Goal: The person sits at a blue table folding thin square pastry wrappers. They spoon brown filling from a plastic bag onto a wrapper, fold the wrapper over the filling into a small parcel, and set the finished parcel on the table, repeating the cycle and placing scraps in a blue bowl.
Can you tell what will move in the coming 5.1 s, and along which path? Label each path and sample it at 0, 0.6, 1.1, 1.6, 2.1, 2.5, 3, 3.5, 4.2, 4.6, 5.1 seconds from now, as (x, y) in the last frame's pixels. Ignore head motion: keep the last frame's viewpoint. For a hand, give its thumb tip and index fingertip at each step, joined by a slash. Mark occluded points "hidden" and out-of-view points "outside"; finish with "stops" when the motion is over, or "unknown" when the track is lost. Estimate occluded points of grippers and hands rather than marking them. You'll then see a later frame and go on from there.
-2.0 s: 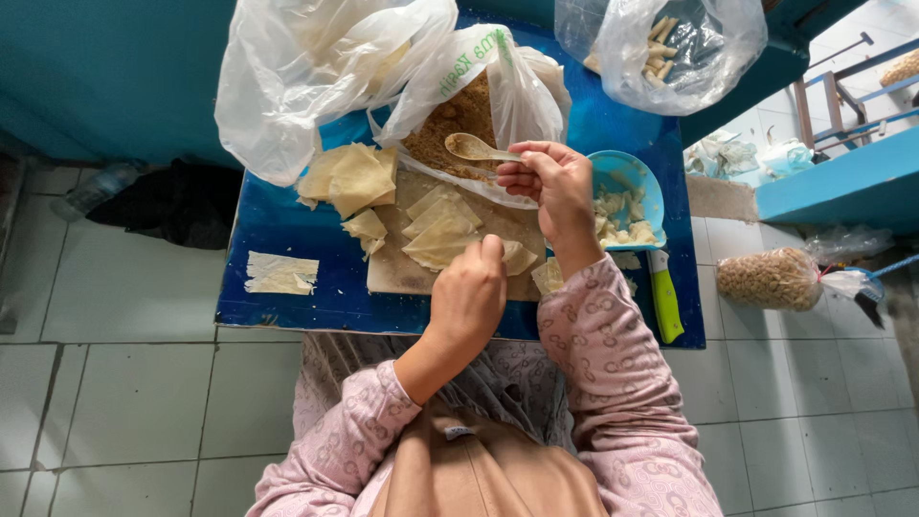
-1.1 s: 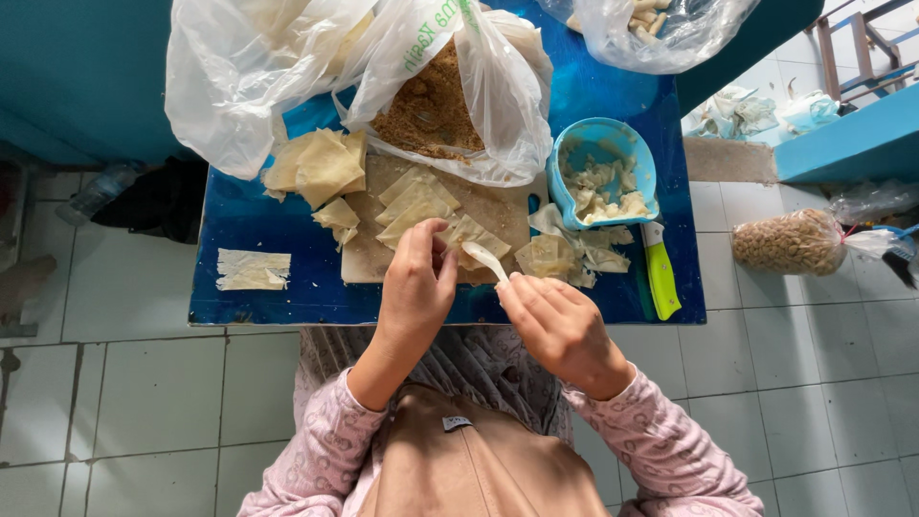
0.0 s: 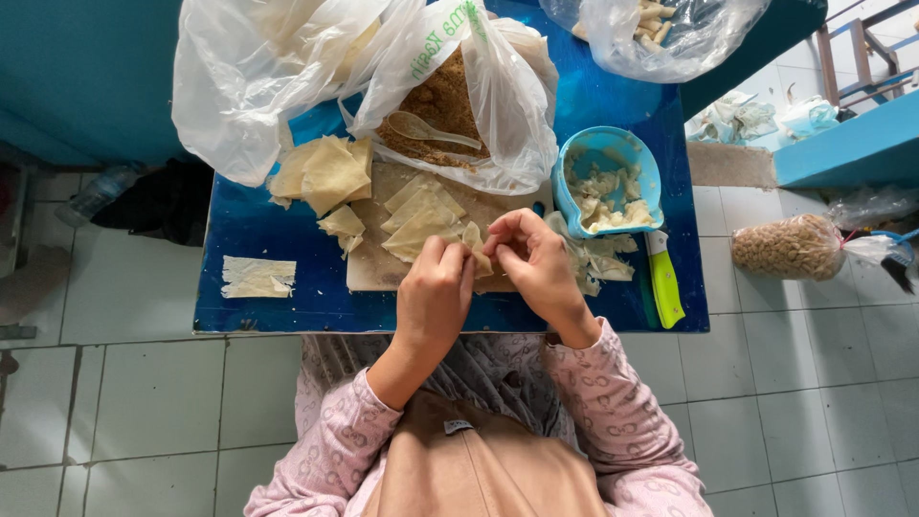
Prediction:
left hand: (474, 259)/(467, 257) (471, 259)/(460, 236) (470, 260)/(464, 243) (470, 260)/(469, 241) (466, 269)/(465, 261) (472, 256)/(465, 255) (468, 249)/(469, 244) (486, 273)/(476, 266) (467, 272)/(473, 253) (474, 265)/(475, 231) (453, 245)/(450, 227)
right hand: (497, 245)/(493, 230) (481, 255)/(489, 242) (488, 270)/(490, 256) (488, 271)/(490, 262) (493, 259)/(500, 258) (484, 254)/(493, 251) (489, 243)/(495, 241) (499, 268)/(496, 262) (492, 266)/(487, 249) (493, 266)/(484, 242) (483, 255)/(481, 229)

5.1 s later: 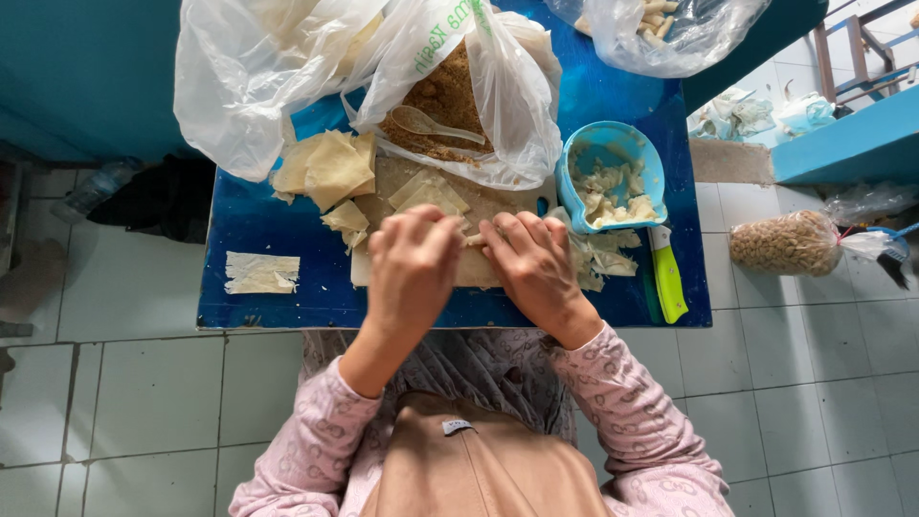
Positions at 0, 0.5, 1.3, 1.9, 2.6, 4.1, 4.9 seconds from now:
small translucent plastic spoon: (432, 126) (432, 126) (432, 126) (429, 137) (451, 120) (481, 132) (455, 127)
thin square pastry wrapper: (474, 238) (782, 83) hidden hidden hidden hidden hidden
thin square pastry wrapper: (428, 198) (428, 198) (474, 245) (487, 246) (475, 249) stops
left hand: (458, 240)/(455, 222) (404, 210)/(389, 192) (398, 212)/(397, 203) (467, 252)/(459, 252) (457, 259)/(457, 242) (474, 259)/(466, 243) (474, 264)/(466, 254)
right hand: (487, 250)/(485, 224) (775, 86)/(792, 80) (512, 270)/(507, 264) (458, 144)/(463, 137) (474, 107)/(462, 109) (522, 135)/(512, 136) (503, 243)/(502, 227)

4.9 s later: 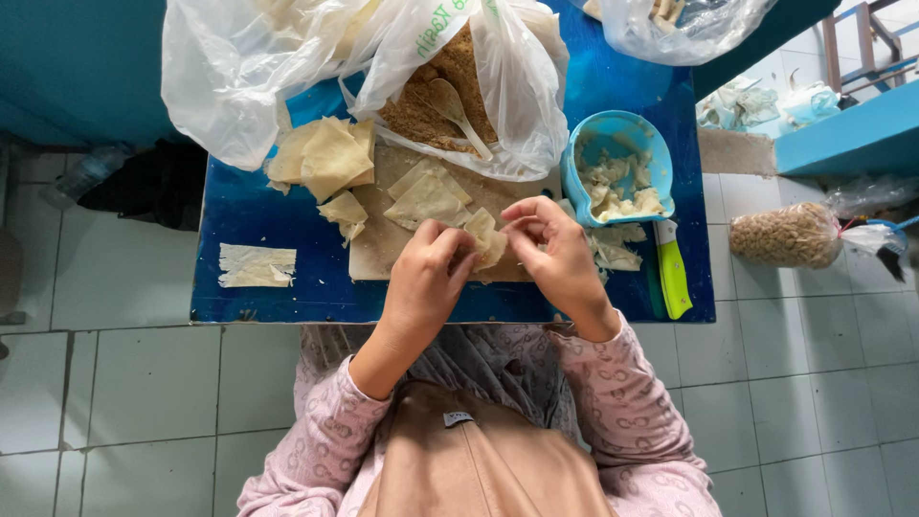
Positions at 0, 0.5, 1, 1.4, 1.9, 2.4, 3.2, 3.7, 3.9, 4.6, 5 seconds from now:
left hand: (476, 258)/(468, 248) (481, 255)/(479, 244) (474, 276)/(478, 248) (484, 265)/(472, 258) (469, 254)/(470, 247) (478, 240)/(461, 235) (461, 257)/(464, 247) (468, 256)/(475, 240) (460, 252)/(470, 233) (468, 263)/(476, 243) (471, 253)/(482, 214)
right hand: (507, 236)/(505, 219) (492, 246)/(500, 239) (495, 258)/(494, 249) (495, 260)/(498, 252) (501, 257)/(496, 249) (494, 241)/(498, 233) (495, 260)/(492, 245) (491, 249)/(488, 239) (491, 249)/(493, 233) (501, 260)/(494, 236) (495, 255)/(490, 229)

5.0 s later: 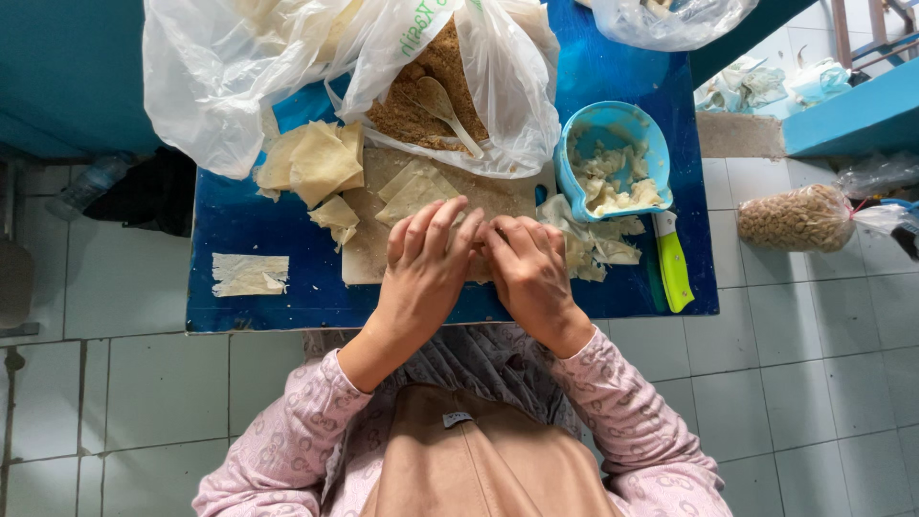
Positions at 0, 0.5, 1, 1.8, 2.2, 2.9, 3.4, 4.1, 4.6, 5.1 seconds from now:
small translucent plastic spoon: (447, 112) (447, 112) (447, 112) (447, 112) (446, 113) (449, 88) (491, 132) (467, 113) (477, 113) (505, 177)
thin square pastry wrapper: (481, 234) (471, 227) outside hidden hidden hidden hidden hidden hidden hidden
thin square pastry wrapper: (419, 192) (419, 192) (419, 192) (455, 228) (467, 229) stops
left hand: (465, 253)/(473, 214) (429, 222)/(415, 174) (404, 214)/(390, 184) (391, 216)/(389, 188) (446, 241)/(425, 229) (448, 243)/(445, 221) (446, 238)/(441, 215) stops
right hand: (490, 254)/(483, 228) (482, 236)/(479, 214) outside (497, 257)/(487, 246) (461, 139)/(477, 140) (470, 72)/(466, 76) (532, 136)/(527, 135) (489, 102)/(485, 104) (507, 110)/(503, 113) (551, 180)/(544, 178)

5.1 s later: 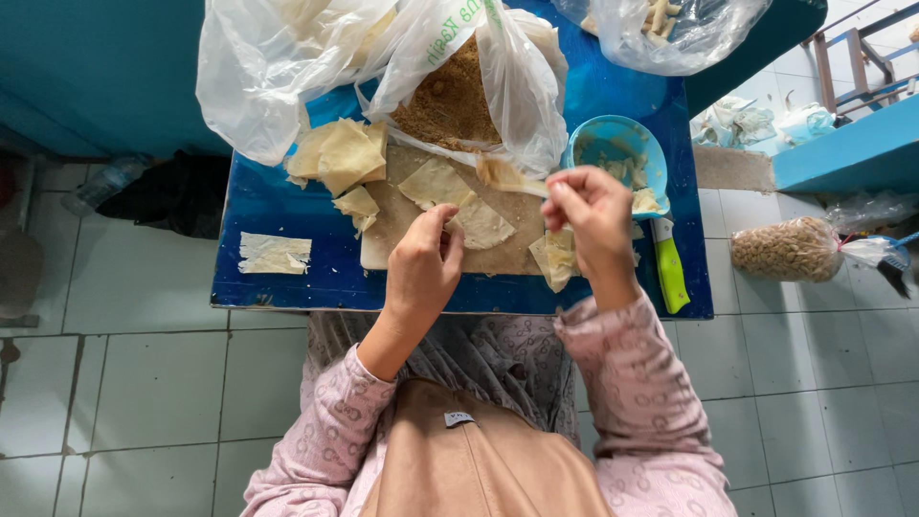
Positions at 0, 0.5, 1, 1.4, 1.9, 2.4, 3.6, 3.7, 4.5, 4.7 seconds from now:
small translucent plastic spoon: (514, 181) (495, 236) (476, 132) stops
left hand: (459, 232)/(453, 208) (459, 233)/(453, 209) (468, 236)/(462, 217) (469, 233)/(464, 229) (469, 234)/(462, 205) (471, 258)/(468, 238) (469, 233)/(460, 228) (462, 243)/(463, 238) (463, 257)/(470, 236) (463, 264)/(468, 237)
right hand: (557, 184)/(551, 181) (534, 273)/(526, 258) (498, 207)/(506, 198) (497, 210)/(497, 197) (480, 226)/(489, 220) (491, 246)/(488, 230) (488, 241)/(482, 234) (489, 249)/(482, 236) stops

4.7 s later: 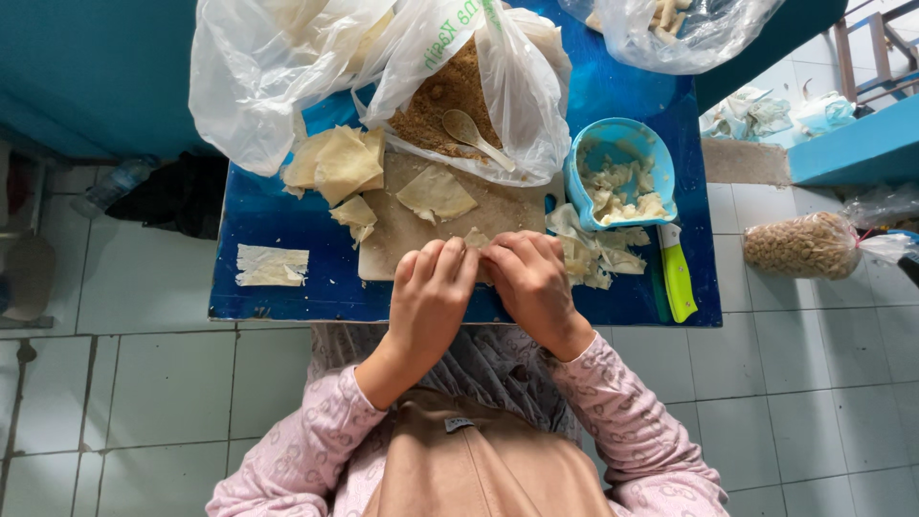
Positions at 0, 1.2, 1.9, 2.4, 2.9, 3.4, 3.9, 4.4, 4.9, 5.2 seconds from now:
small translucent plastic spoon: (475, 138) (475, 138) (475, 138) (478, 131) (479, 115) (483, 133) (473, 234) (471, 127) (462, 128) (462, 128)
thin square pastry wrapper: (477, 244) (468, 221) outside (692, 14) stops
thin square pastry wrapper: (437, 194) (453, 190) (507, 191) (455, 228) (455, 228) (455, 228) (454, 232) (460, 231) (454, 231) (448, 226)
left hand: (463, 273)/(468, 245) (430, 189)/(423, 183) (491, 183)/(490, 158) (431, 222)/(424, 193) (428, 235)/(418, 206) (430, 234)/(423, 206) (431, 243)/(418, 209) (442, 235)/(438, 211) (447, 240)/(440, 234) (443, 241)/(431, 218)
right hand: (488, 263)/(486, 246) (482, 230)/(478, 215) (684, 1)/outside (480, 131)/(487, 121) (505, 105)/(497, 101) (513, 125)/(504, 124) (504, 250)/(500, 240) (492, 172)/(486, 148) (474, 222)/(480, 217) (464, 235)/(460, 212)

